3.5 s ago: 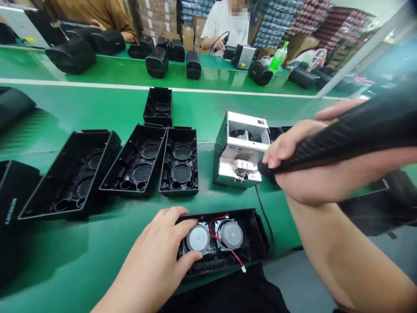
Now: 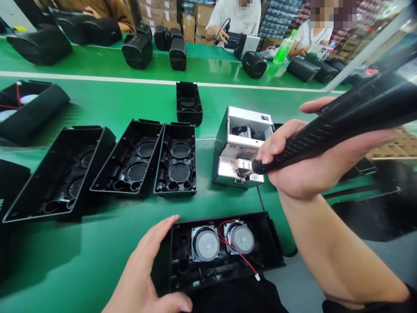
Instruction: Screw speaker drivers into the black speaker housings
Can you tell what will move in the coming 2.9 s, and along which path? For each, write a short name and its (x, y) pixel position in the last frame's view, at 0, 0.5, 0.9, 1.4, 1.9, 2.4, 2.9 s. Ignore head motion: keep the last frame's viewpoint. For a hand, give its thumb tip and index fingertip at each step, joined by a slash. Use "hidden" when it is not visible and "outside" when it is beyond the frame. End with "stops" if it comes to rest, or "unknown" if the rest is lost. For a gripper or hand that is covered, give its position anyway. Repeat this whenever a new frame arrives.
black electric screwdriver: (339, 123) (343, 116) (285, 158) (203, 217) (200, 214) (217, 208) (349, 110)
black speaker housing with two drivers: (225, 250) (225, 252) (225, 251) (210, 258) (209, 257) (217, 254) (224, 249)
left hand: (190, 292)/(168, 221) (195, 300)/(172, 219) (201, 299)/(174, 218) (202, 306)/(174, 222) (202, 304)/(175, 221) (197, 286)/(173, 219) (198, 284)/(173, 216)
right hand: (398, 113)/(300, 109) (378, 114)/(287, 100) unknown

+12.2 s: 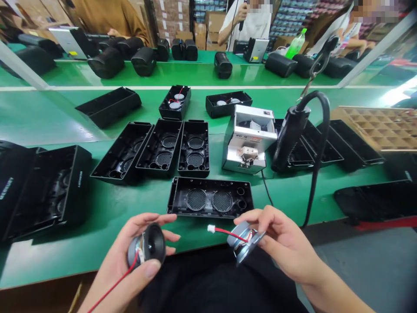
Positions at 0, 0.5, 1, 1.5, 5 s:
black electric screwdriver: (290, 137) (290, 137) (290, 137) (290, 137) (342, 88)
black speaker housing: (210, 198) (210, 198) (210, 198) (210, 198) (229, 189)
round speaker driver with red wire: (147, 248) (142, 217) (139, 225) (160, 209) (213, 189)
round speaker driver with red wire: (245, 241) (270, 217) (269, 215) (251, 203) (239, 185)
left hand: (160, 247)/(155, 217) (147, 212)/(147, 209) (133, 236)/(137, 215) (154, 219)/(158, 196) (197, 206)/(200, 180)
right hand: (252, 234)/(260, 235) (274, 226)/(275, 231) (278, 224)/(267, 215) (257, 209)/(248, 196) outside/(308, 88)

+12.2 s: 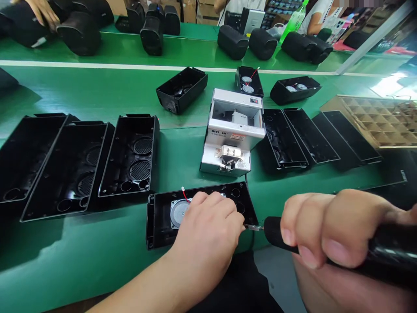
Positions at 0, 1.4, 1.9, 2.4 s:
black electric screwdriver: (365, 248) hidden (309, 225) (299, 236)
left hand: (239, 224)/(241, 224) (217, 215)/(216, 210) stops

